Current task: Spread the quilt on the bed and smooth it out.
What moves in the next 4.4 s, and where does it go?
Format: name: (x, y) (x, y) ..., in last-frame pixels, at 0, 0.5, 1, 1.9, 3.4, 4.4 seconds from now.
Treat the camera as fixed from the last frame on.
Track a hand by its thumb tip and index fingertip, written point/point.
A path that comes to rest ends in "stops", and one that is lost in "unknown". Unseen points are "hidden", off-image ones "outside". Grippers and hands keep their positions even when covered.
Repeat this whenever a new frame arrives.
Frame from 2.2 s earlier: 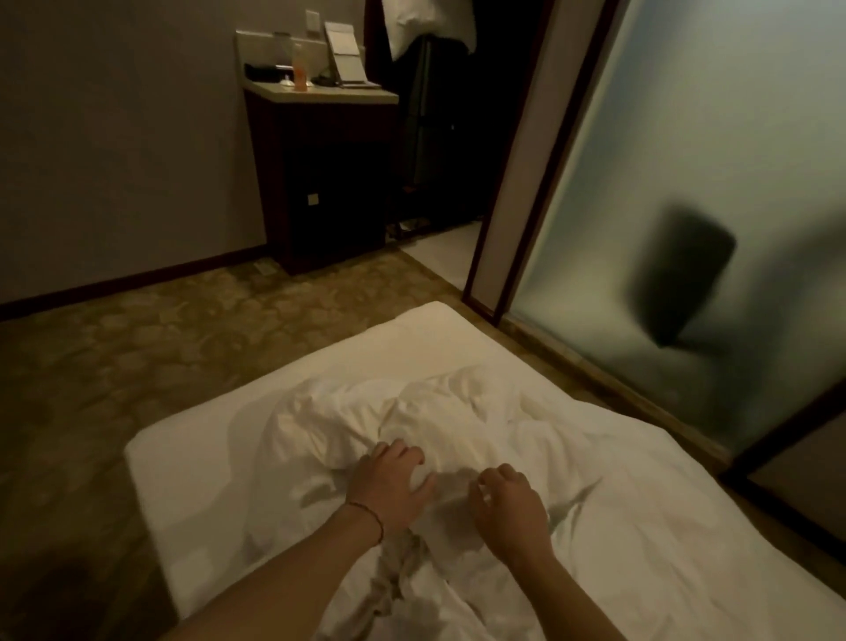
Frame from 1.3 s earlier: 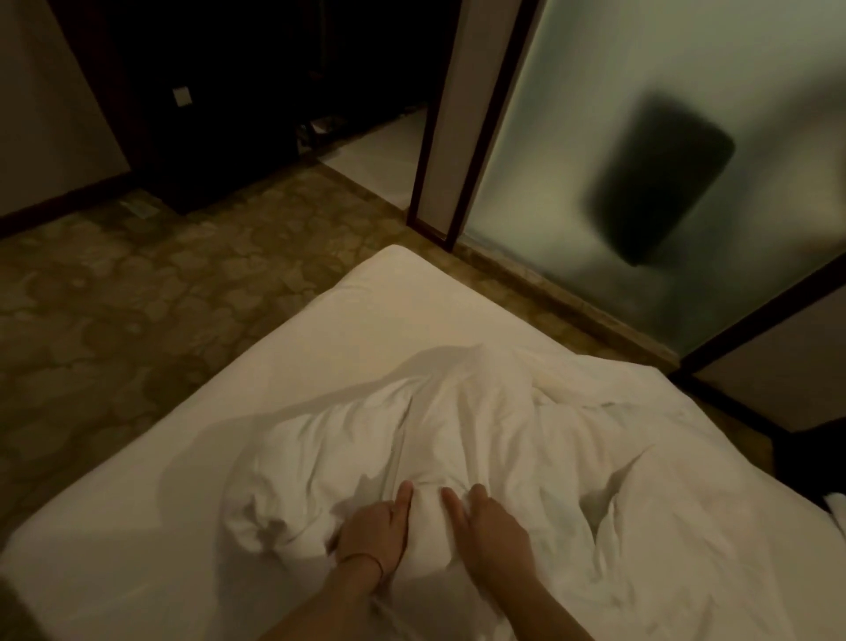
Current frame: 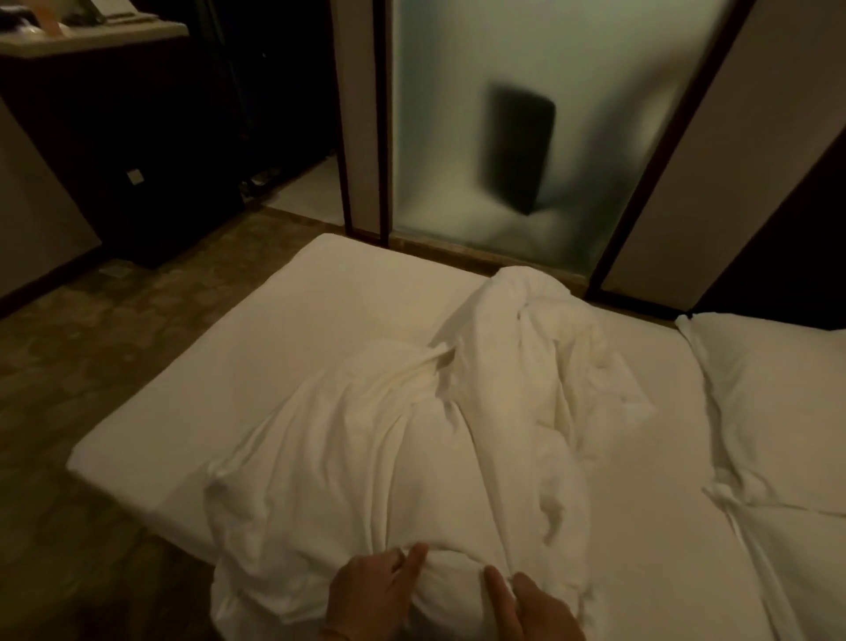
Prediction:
white quilt: (443, 463) (420, 428) (371, 375) (359, 362) (387, 389) (354, 368)
left hand: (425, 542)/(405, 547) (305, 439)/(287, 449) (214, 415)/(207, 447) (240, 408)/(266, 432) (229, 444)/(243, 463) (265, 397)/(258, 433)
right hand: (498, 556)/(502, 578) (401, 434)/(421, 439) (237, 397)/(256, 372) (281, 394)/(306, 424) (278, 409)/(293, 429) (284, 378)/(303, 387)

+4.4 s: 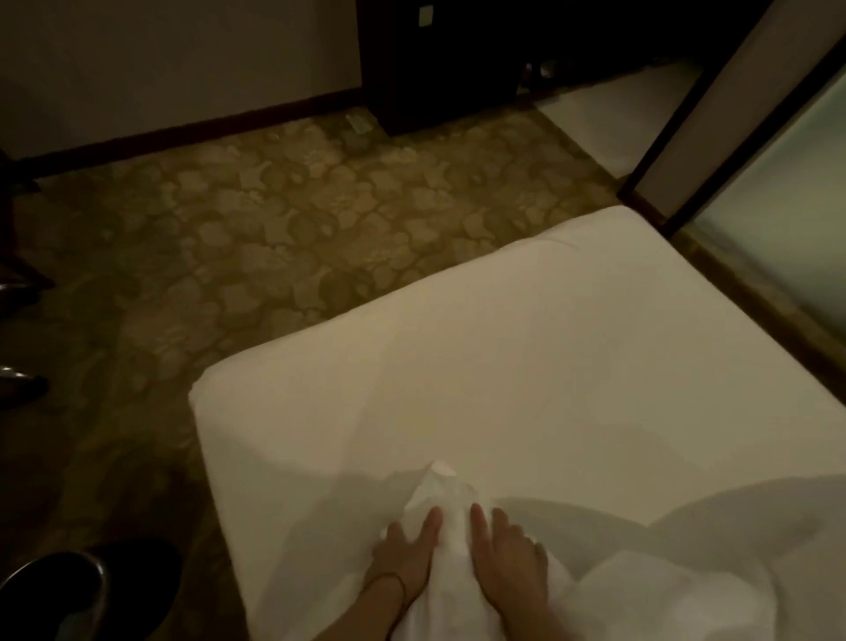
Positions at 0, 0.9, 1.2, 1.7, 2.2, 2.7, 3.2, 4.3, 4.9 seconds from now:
white quilt: (608, 588) outside hidden outside (466, 133) (507, 39) outside (704, 150) (655, 217)
left hand: (434, 507)/(395, 527) outside outside (35, 126)/(109, 170) (299, 4)/(309, 59) outside outside (672, 110)/(654, 128) (619, 164)/(596, 171)
right hand: (479, 509)/(493, 512) outside outside (145, 163)/(101, 270) outside/(327, 41) (480, 2)/(479, 16) outside (679, 119)/(673, 142) (622, 174)/(624, 188)

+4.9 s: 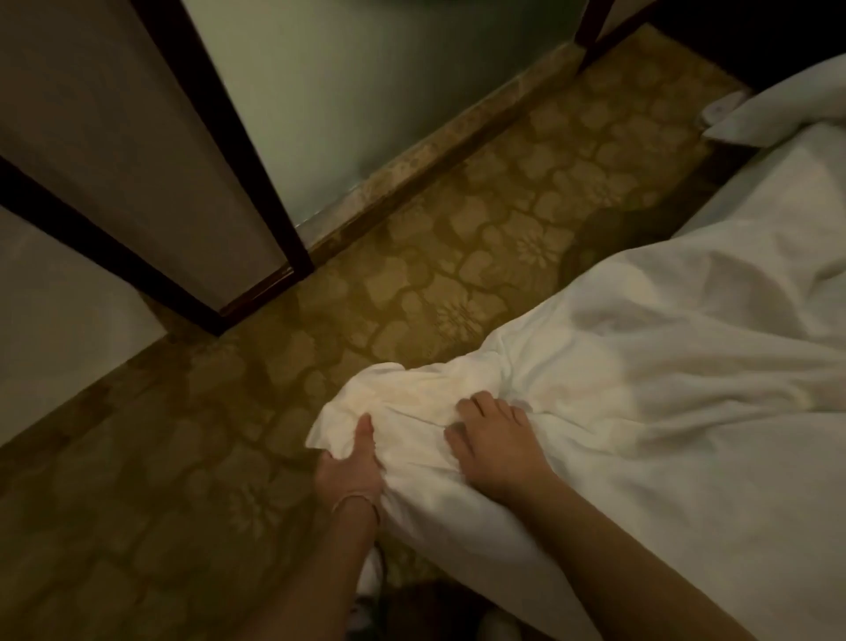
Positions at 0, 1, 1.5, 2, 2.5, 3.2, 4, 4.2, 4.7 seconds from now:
white quilt: (674, 390) outside outside outside outside outside outside outside outside
left hand: (362, 410)/(335, 444) outside/(791, 455) outside outside outside outside outside outside outside
right hand: (449, 424)/(457, 407) outside outside outside outside outside outside outside outside

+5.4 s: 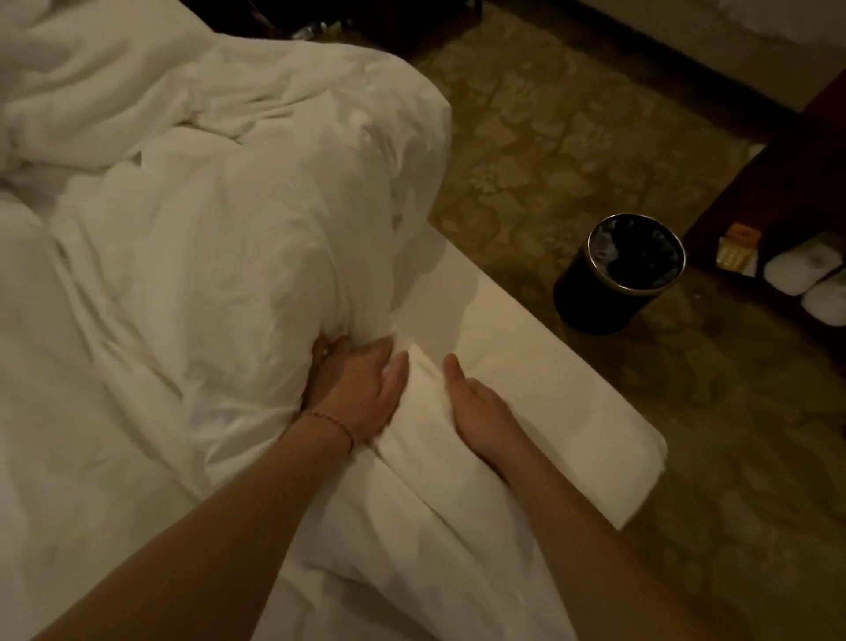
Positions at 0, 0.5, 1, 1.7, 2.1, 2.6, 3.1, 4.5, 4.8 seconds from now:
white quilt: (218, 304) (175, 327) (329, 366) (396, 342) (440, 358) (500, 377) (489, 381) (246, 321) (136, 323)
left hand: (402, 356)/(390, 349) (358, 369)/(360, 392) (582, 343)/(565, 331) (648, 356)/(614, 326) (677, 363)/(637, 331) (714, 404)/(671, 360) (696, 393)/(653, 358) (429, 351)/(394, 336) (353, 309)/(319, 310)
right hand: (451, 354)/(449, 376) (408, 364)/(376, 400) (824, 368)/(736, 401) (673, 324)/(620, 359) (711, 352)/(710, 388) (836, 425)/(800, 449) (788, 387)/(733, 395) (510, 378)/(527, 332) (404, 300)/(385, 269)

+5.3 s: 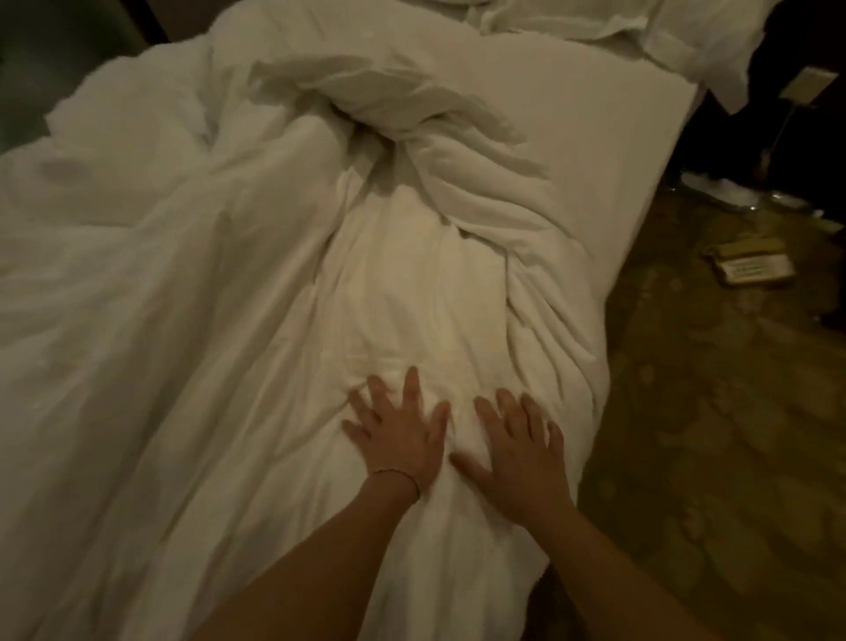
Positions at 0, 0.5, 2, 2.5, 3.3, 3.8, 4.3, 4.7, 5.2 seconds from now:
white quilt: (278, 317) (336, 255) (459, 74) (550, 76) (508, 82) outside outside outside outside
left hand: (444, 402)/(408, 369) (470, 302)/(412, 285) (571, 64)/(565, 113) (612, 84)/(608, 106) (556, 60)/(524, 78) outside outside outside outside
right hand: (453, 452)/(478, 400) (492, 307)/(507, 270) (619, 4)/(608, 29) (687, 78)/(676, 95) (601, 61)/(608, 70) outside/(671, 3) outside outside outside

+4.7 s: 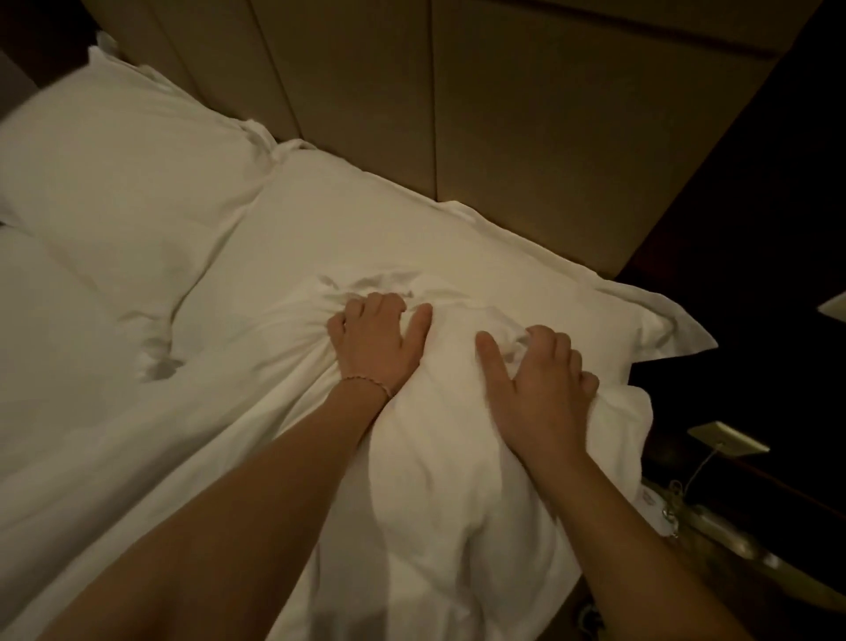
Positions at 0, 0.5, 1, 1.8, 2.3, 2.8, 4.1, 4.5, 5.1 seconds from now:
white quilt: (317, 489) (297, 492) (344, 467) (307, 499) (26, 554) outside outside outside outside
left hand: (423, 309)/(404, 316) (357, 275)/(316, 303) (393, 284)/(366, 299) (417, 313)/(390, 335) (245, 406)/(227, 394) outside outside outside (12, 240)/(44, 259)
right hand: (483, 337)/(518, 340) (452, 311)/(497, 331) (477, 320)/(514, 329) (526, 340)/(561, 355) (286, 361)/(322, 326) outside/(62, 423) outside outside (36, 234)/(65, 233)

